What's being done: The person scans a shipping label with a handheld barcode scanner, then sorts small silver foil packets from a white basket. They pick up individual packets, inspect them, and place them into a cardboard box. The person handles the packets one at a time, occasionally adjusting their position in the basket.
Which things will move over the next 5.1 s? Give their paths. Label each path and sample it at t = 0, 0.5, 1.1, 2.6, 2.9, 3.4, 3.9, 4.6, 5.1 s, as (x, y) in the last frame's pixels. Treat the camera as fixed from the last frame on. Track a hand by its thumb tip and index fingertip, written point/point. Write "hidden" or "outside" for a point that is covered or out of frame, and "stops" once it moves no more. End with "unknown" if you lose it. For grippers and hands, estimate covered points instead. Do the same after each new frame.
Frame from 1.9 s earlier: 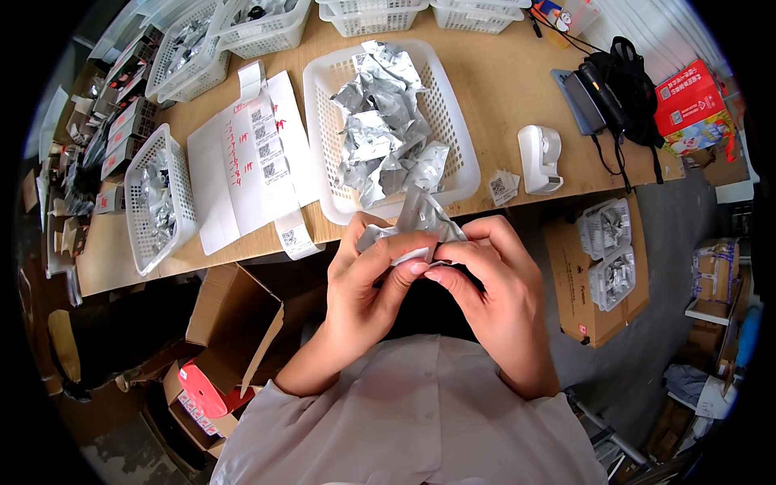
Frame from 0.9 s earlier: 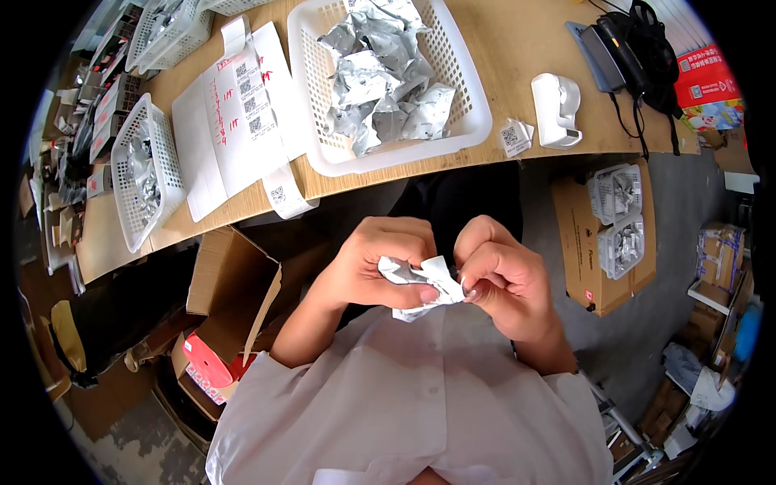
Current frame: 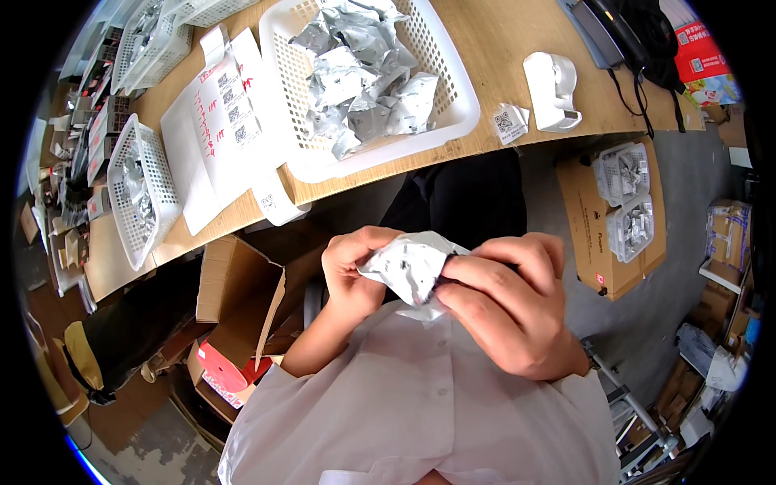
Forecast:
silver foil packet: (410, 269) (395, 258) (390, 286) (385, 250) (374, 248) (362, 255) (380, 233) (401, 238) (439, 229)
left hand: (393, 261)/(408, 244) (385, 232)/(394, 235) (391, 271)/(383, 259) (366, 225)/(371, 243) (336, 218)/(349, 223) (356, 235)/(363, 227) (321, 207)/(315, 198) (391, 241)/(355, 210) (412, 220)/(407, 207)
right hand: (453, 296)/(456, 284) (433, 296)/(426, 279) (426, 311)/(431, 298) (410, 262)/(410, 241) (404, 264)/(408, 234) (400, 270)/(401, 223) (419, 248)/(425, 225) (440, 268)/(444, 224) (462, 242)/(470, 203)

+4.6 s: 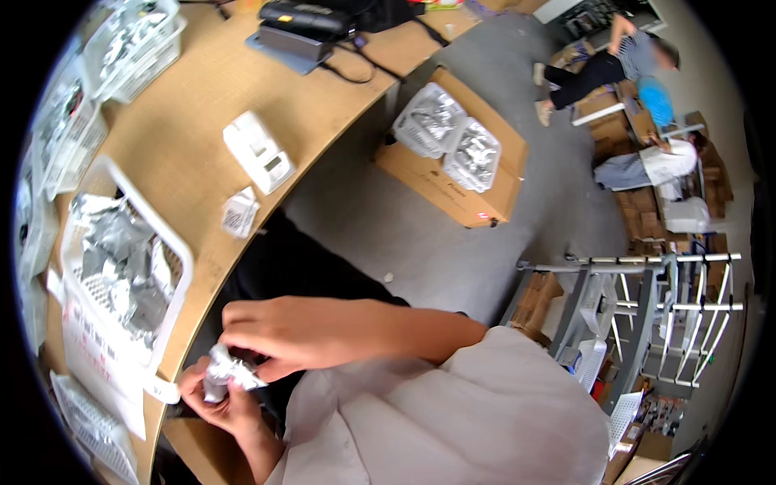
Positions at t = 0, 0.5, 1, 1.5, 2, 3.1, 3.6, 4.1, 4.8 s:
silver foil packet: (228, 370) (241, 348) (247, 350) (233, 360) (240, 346) (258, 366) (252, 373) (246, 383) (234, 391)
translucent pouch with dark part: hidden (255, 339) (248, 333) (243, 351) (251, 331) (270, 256) (269, 269) (269, 267) (267, 275)
left hand: (229, 373)/(198, 365) (224, 353)/(219, 342) (230, 352)/(227, 353) (225, 360)/(223, 343) (224, 352)/(229, 329) (235, 374)/(219, 349) (236, 380)/(218, 356) (223, 389)/(214, 361) (202, 372)/(205, 359)
right hand: (263, 375)/(235, 347) (260, 348)/(238, 320) (251, 342)/(234, 323) (256, 356)/(224, 333) (256, 345)/(239, 309) (275, 262)/(242, 244) (274, 274)/(235, 252) (272, 263)/(236, 258) (279, 258)/(236, 268)

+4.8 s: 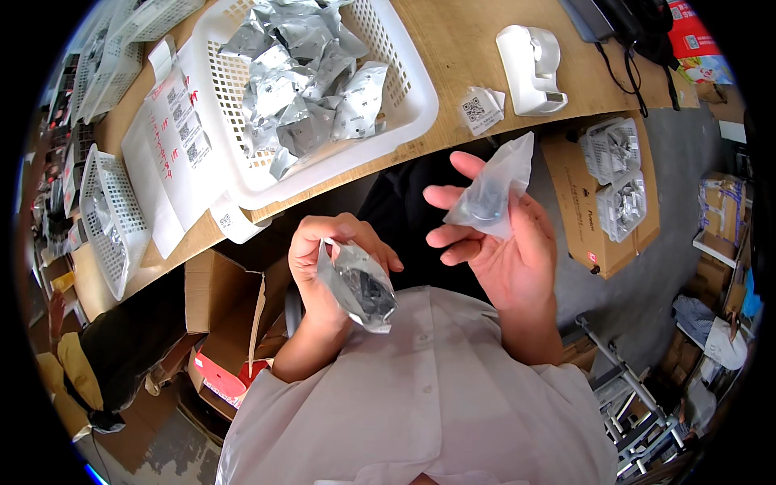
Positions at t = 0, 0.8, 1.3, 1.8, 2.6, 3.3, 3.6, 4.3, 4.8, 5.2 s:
silver foil packet: (359, 285) (419, 308) (447, 304) (428, 319) (423, 274) (398, 260) (395, 232) (393, 196) (403, 179) (384, 191)
translucent pouch with dark part: (493, 190) (486, 176) (478, 200) (471, 207) (495, 147) (437, 265) (440, 249) (428, 233) (437, 218) (412, 230)
left hand: (332, 242)/(343, 229) (427, 228)/(445, 237) (468, 232)/(473, 225) (449, 248)/(464, 242) (401, 200)/(428, 211) (391, 217)/(385, 215) (392, 242)/(368, 217) (392, 239)/(387, 238) (393, 218)/(391, 218) (395, 237)/(383, 234)
right hand: (523, 186)/(456, 157) (512, 170)/(466, 139) (490, 200)/(471, 150) (476, 195)/(458, 171) (491, 139)/(490, 122) (416, 275)/(421, 245) (413, 257)/(424, 236) (414, 227)/(429, 217) (418, 216)/(432, 213) (416, 231)/(413, 217)

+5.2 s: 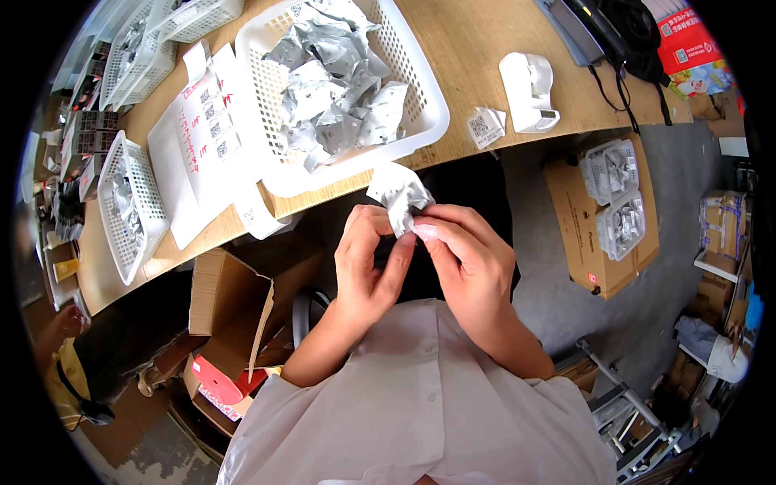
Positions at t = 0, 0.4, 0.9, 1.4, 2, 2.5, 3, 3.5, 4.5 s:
silver foil packet: (399, 194) (413, 212) (422, 250) (418, 260) (423, 257) (435, 264) (446, 260) (405, 274) (423, 252)
left hand: (406, 238)/(396, 233) (413, 257)/(406, 250) (402, 259)/(397, 256) (404, 244)/(416, 229) (410, 224)/(420, 216) (411, 248)/(422, 241) (426, 279)/(433, 281) (381, 253)/(384, 251) (413, 261)/(403, 251)
right hand: (426, 230)/(424, 215) (425, 226)/(442, 201) (424, 260)/(441, 240) (429, 241)/(432, 231) (438, 224)/(437, 211) (450, 221)/(447, 223) (473, 222)/(468, 225) (519, 136)/(520, 132) (434, 260)/(432, 250)

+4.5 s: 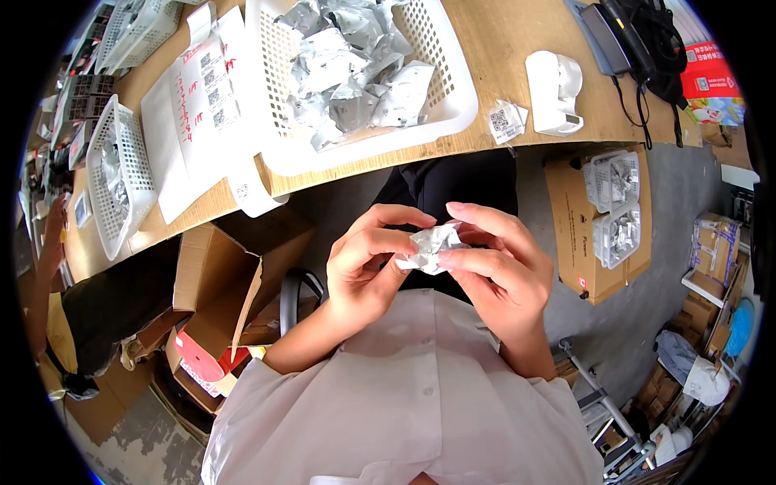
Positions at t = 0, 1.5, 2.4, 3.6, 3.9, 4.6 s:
silver foil packet: (432, 247) (449, 218) (449, 226) (449, 199) (481, 209) (548, 14)
left hand: (419, 256)/(410, 244) (440, 240)/(434, 185) (422, 235)/(421, 226) (444, 235)/(430, 237) (472, 234)/(444, 184) (554, 29)/outside
right hand: (442, 257)/(443, 248) (452, 258)/(460, 241) (454, 236)/(462, 235) (458, 233)/(469, 233) (497, 233)/(512, 223) (568, 105)/(560, 109)

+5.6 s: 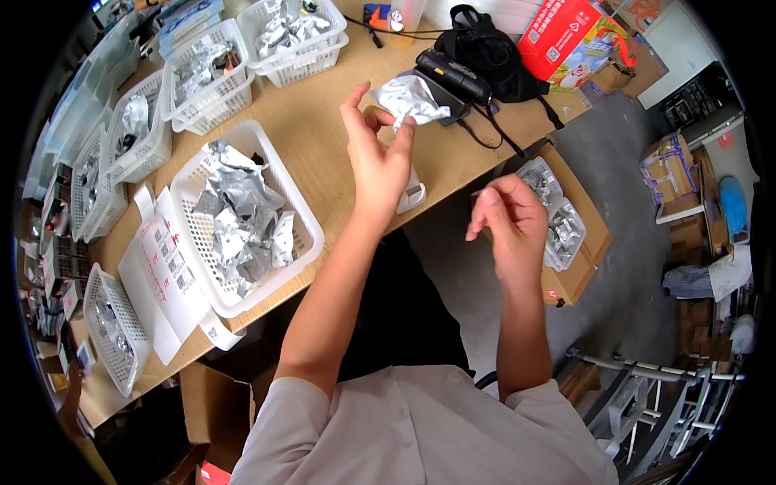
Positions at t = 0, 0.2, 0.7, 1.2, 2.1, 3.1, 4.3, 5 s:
silver foil packet: (410, 101) (427, 117) (411, 185) (400, 225) (396, 115) (432, 119) (398, 204) (325, 134)
left hand: (408, 123)/(369, 89) (425, 146)/(392, 105) (415, 211)/(397, 181) (402, 238)/(384, 200) (388, 116)/(369, 102) (418, 143)/(396, 112) (383, 223)/(362, 176) (234, 292)/(214, 280)
right hand: (479, 187)/(478, 196) (459, 150)/(459, 170) (425, 187)/(445, 185) (413, 240)/(426, 217) (428, 174)/(423, 177) (431, 140)/(431, 149) (402, 221)/(402, 193) (326, 130)/(329, 113)

